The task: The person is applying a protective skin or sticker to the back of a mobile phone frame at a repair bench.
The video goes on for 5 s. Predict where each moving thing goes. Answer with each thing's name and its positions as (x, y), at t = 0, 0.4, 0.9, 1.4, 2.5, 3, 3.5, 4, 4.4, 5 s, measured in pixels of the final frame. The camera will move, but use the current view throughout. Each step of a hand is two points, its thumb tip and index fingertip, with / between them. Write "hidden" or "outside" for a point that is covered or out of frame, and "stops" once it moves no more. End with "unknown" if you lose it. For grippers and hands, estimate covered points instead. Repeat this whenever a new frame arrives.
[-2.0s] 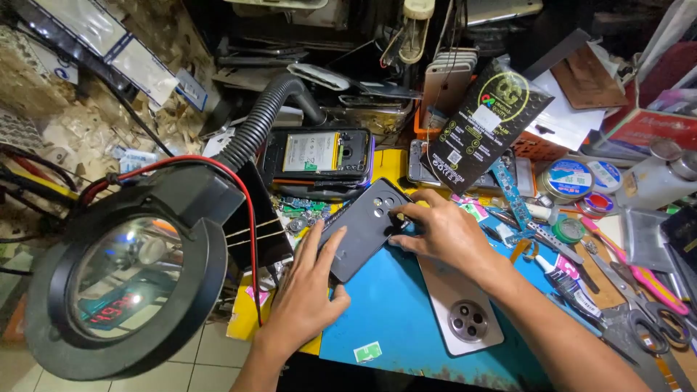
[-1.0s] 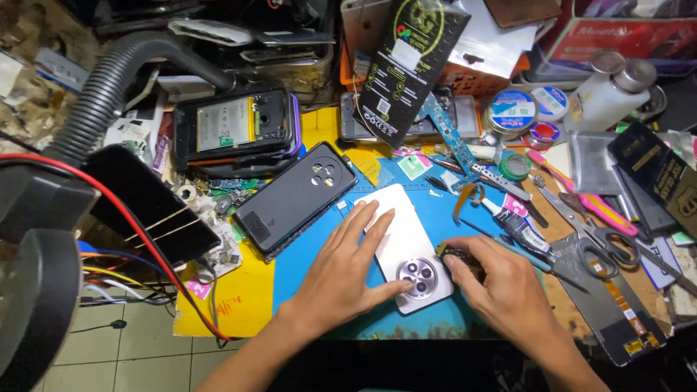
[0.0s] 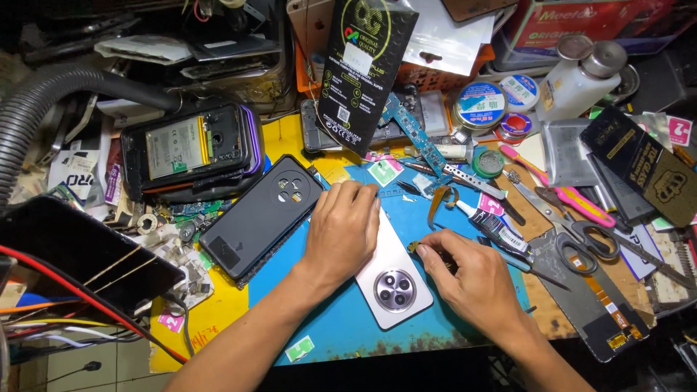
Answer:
pink and silver Oppo phone: (380, 260) (381, 259) (383, 262) (380, 260) (379, 258) (370, 239) (368, 240) stops
small dark pry blade with yellow tip: (427, 249) (420, 244) (433, 261) (434, 261) hidden hidden (443, 259) (438, 257) (433, 256) (426, 254)
left hand: (378, 202)/(375, 194) (376, 197)/(373, 184) (393, 212)/(381, 196) (420, 255)/(408, 253) (437, 311)/(396, 248) (436, 273)/(389, 232) (426, 270)/(390, 241) (422, 278)/(388, 244) (421, 281)/(389, 245) (423, 282)/(385, 249)
right hand: (422, 251)/(421, 250) (415, 246)/(414, 245) (427, 259)/(431, 270) (431, 258)/(438, 274) (424, 260)/(431, 265) (419, 253)/(425, 245) (424, 258)/(423, 249) (417, 264)/(435, 265) (427, 277)/(441, 273) (430, 260)/(429, 258)

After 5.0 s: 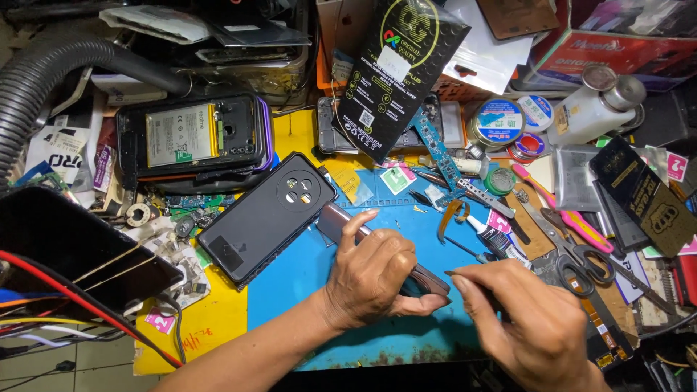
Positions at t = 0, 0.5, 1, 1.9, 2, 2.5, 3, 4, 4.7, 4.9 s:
pink and silver Oppo phone: (382, 255) (386, 253) (382, 248) (382, 254) (382, 253) (379, 252) (376, 252) stops
small dark pry blade with yellow tip: (454, 273) (449, 283) (446, 283) (441, 284) (440, 283) hidden hidden hidden hidden hidden
left hand: (447, 301)/(406, 262) (445, 302)/(406, 268) (429, 298)/(407, 266) (445, 300)/(409, 267) (446, 297)/(408, 267) (432, 302)/(409, 266) (430, 303)/(406, 266) (429, 294)/(394, 266) (424, 297)/(393, 266) (425, 273)/(412, 266)
right hand: (458, 280)/(456, 278) (445, 289)/(442, 279) (422, 278)/(444, 295) (442, 294)/(439, 283) (440, 292)/(441, 286) (427, 285)/(437, 286) (428, 285)/(444, 291) (427, 275)/(428, 275) (435, 295)/(431, 283) (439, 285)/(436, 275)

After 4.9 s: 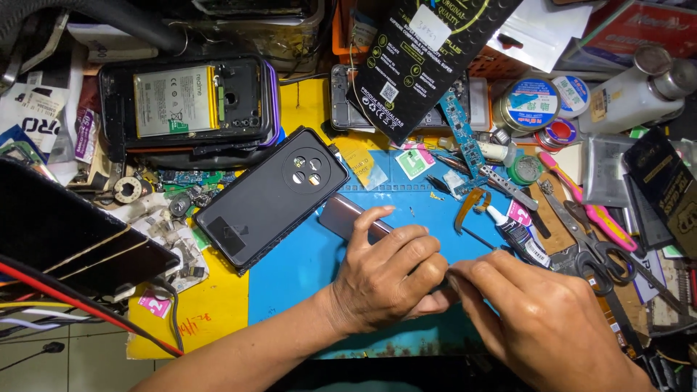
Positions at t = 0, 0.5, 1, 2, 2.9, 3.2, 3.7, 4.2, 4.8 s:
small dark pry blade with yellow tip: hidden hidden outside (647, 147) (459, 260) (463, 266) (459, 263) (461, 269) (458, 263)
left hand: (449, 274)/(435, 265) (465, 293)/(436, 264) (472, 289)/(445, 260) (475, 297)/(432, 260) (458, 290)/(432, 257) stops
right hand: (461, 285)/(458, 274) (457, 286)/(466, 278) outside (653, 152)/(646, 144) (456, 266)/(451, 265) (461, 270)/(460, 275) (457, 263)/(457, 271) (452, 273)/(456, 279) (459, 265)/(459, 274)

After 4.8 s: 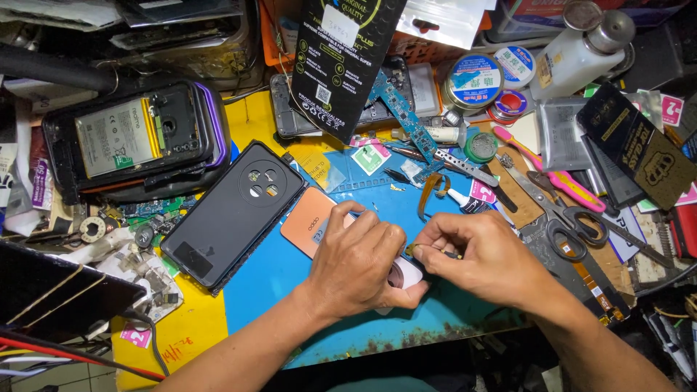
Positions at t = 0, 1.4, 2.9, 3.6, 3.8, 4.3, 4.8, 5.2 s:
small dark pry blade with yellow tip: (424, 252) (422, 260) (435, 278) stops
left hand: (424, 276)/(386, 251) (407, 266)/(385, 257) (416, 274)/(388, 258) (424, 274)/(388, 256) (424, 274)/(396, 255) (422, 277)/(408, 267) (422, 279)/(407, 265) (423, 281)/(403, 262)
right hand: (424, 254)/(426, 262) (413, 260)/(427, 270) (426, 284)/(430, 294) (424, 276)/(435, 288) (423, 278)/(431, 288) (425, 282)/(430, 292) (425, 282)/(430, 291) (432, 279)/(429, 280)

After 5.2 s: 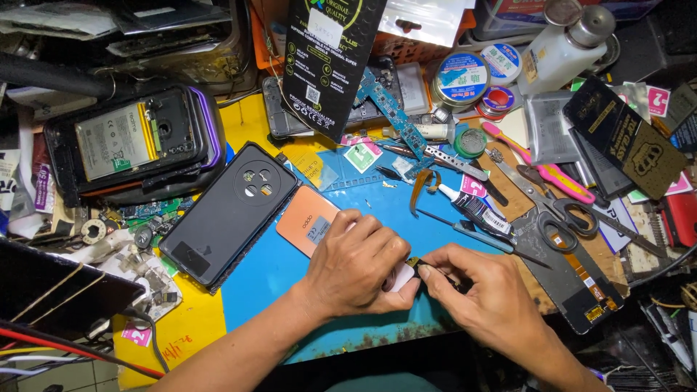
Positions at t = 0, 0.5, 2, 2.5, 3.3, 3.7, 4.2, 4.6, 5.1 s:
small dark pry blade with yellow tip: (426, 266) (431, 273) (430, 278) (426, 284) (423, 277) (425, 287) (423, 295) (415, 304) (415, 301)
left hand: (414, 273)/(395, 255) (411, 271)/(394, 254) (409, 273)/(393, 255) (410, 277)/(392, 255) (405, 274)/(390, 257) (406, 272)/(390, 258) (412, 309)/(385, 268) (405, 297)/(381, 276) (407, 298)/(383, 277)
right hand: (425, 271)/(422, 273) (425, 274)/(429, 285) (421, 280)/(429, 294) (417, 286)/(423, 301) (416, 280)/(415, 283) (414, 289)/(414, 296) (404, 288)/(413, 289) (402, 301)/(406, 296) (403, 298)/(408, 296)

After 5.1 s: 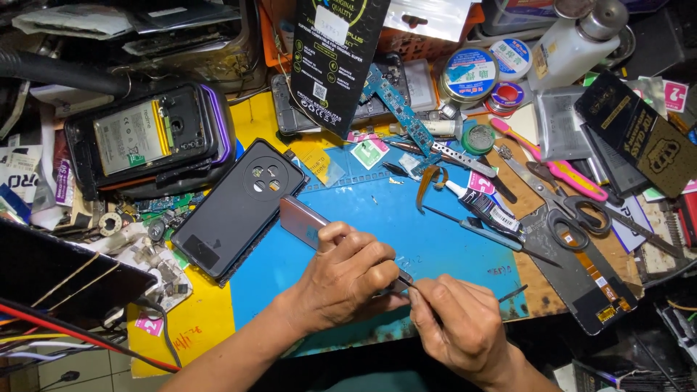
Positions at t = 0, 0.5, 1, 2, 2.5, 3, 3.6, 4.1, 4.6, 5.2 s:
pink and silver Oppo phone: (346, 248) (351, 242) (358, 226) stops
small dark pry blade with yellow tip: (423, 296) (432, 280) (444, 235) (444, 242) (447, 253) (444, 253) (453, 253) (440, 258) (438, 268) (438, 261)
left hand: (414, 293)/(391, 272) (400, 309)/(401, 253) (419, 287)/(414, 221) (427, 282)/(413, 227) (423, 286)/(415, 228) (433, 283)/(414, 230) stops
right hand: (411, 293)/(416, 291) (423, 282)/(425, 281) (436, 237)/(434, 245) (435, 246)/(434, 252) (440, 258)/(440, 264) (432, 256)/(431, 261) (446, 260)/(445, 260) (429, 260)/(430, 267) (428, 271)/(433, 281) (428, 262)/(429, 267)

